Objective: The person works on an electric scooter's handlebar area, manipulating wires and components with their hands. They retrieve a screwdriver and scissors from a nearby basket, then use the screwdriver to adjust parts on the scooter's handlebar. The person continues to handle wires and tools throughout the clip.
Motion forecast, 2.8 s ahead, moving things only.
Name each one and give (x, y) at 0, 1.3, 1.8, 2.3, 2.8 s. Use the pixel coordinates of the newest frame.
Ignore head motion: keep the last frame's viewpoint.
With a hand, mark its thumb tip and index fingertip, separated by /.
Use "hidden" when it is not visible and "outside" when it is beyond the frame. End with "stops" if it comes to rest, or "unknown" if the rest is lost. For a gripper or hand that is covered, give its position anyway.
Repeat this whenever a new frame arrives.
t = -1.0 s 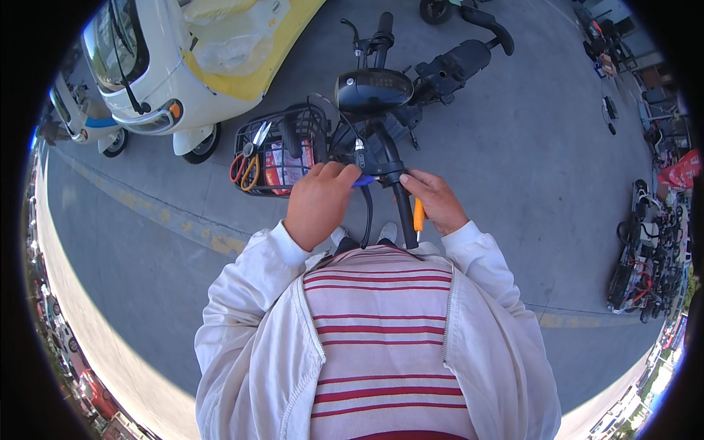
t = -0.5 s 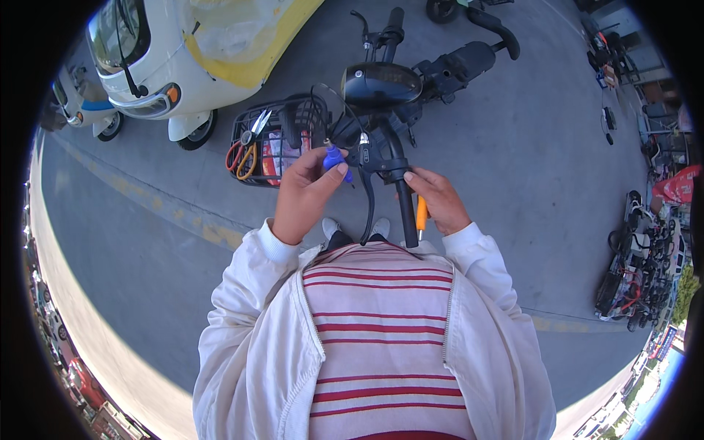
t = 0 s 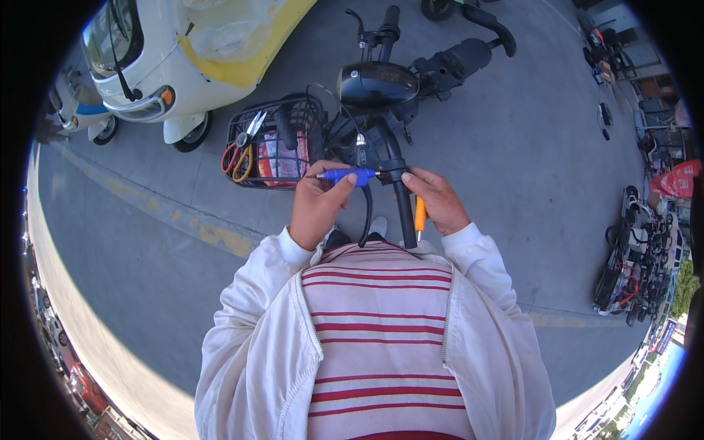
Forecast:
orange-handled screwdriver: (419, 217) (417, 216) (423, 202) stops
left hand: (354, 176)/(349, 172) (339, 196)/(348, 172) (336, 180)/(347, 172) (339, 191)/(346, 173) (350, 190)/(348, 173)

